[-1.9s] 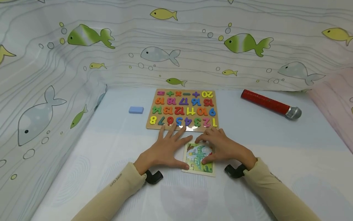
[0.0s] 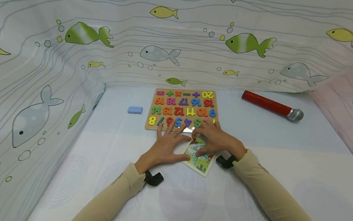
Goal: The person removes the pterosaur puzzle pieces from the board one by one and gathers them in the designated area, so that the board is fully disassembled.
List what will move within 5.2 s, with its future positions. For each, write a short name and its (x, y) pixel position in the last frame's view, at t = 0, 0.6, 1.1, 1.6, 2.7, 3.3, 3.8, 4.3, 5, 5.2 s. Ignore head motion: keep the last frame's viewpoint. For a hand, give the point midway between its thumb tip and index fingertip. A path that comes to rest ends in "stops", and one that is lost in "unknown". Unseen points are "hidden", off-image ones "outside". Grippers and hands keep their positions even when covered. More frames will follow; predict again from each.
brown and green jigsaw piece: (196, 142) (197, 142) (196, 142) (196, 143) (197, 142) (197, 142) (202, 135) (227, 120) (230, 117) (230, 117)
right hand: (191, 149) (193, 149) (193, 149) (192, 148) (192, 143) (193, 141) (200, 132) (223, 117) stops

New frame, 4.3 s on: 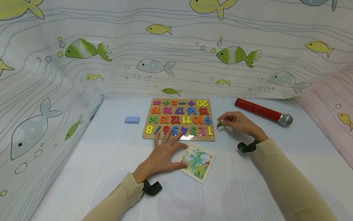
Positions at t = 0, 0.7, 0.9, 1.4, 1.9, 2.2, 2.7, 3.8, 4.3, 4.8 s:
brown and green jigsaw piece: (221, 125) (223, 122) (223, 122) (223, 119) stops
right hand: (218, 123) (218, 123) (218, 124) (218, 120) (218, 119) (218, 118) (221, 115) (200, 150) (199, 149) (195, 149)

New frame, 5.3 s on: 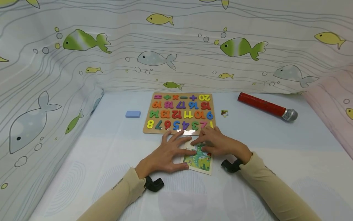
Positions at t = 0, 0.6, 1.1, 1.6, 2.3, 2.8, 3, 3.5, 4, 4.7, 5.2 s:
teal and white jigsaw piece: (199, 147) (199, 147) (199, 146) (201, 145) (228, 122) (237, 117) (237, 116) (235, 114) stops
right hand: (193, 149) (194, 149) (194, 146) (195, 142) (223, 119) (234, 116) stops

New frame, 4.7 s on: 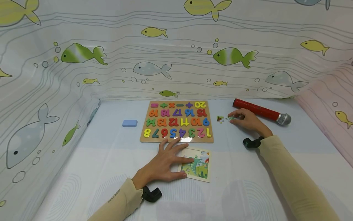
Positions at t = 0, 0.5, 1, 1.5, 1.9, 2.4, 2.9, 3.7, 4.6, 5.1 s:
right hand: (228, 120) (228, 119) (230, 115) (222, 119) (206, 143) (198, 158) (198, 160) (198, 158) (199, 156) (199, 155)

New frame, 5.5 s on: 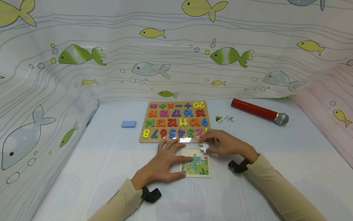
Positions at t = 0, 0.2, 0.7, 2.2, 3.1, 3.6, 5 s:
pale blue and red jigsaw piece: (204, 147) (207, 144) (220, 133) (243, 122) (242, 119) stops
right hand: (200, 148) (202, 145) (217, 134) (239, 123) (238, 120) (239, 117) (192, 153)

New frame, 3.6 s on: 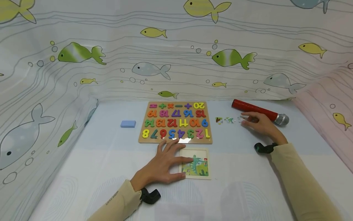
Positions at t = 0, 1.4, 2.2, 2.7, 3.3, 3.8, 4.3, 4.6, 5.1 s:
left hand: (186, 168) (185, 161) stops
right hand: (239, 119) (192, 155) (186, 161) stops

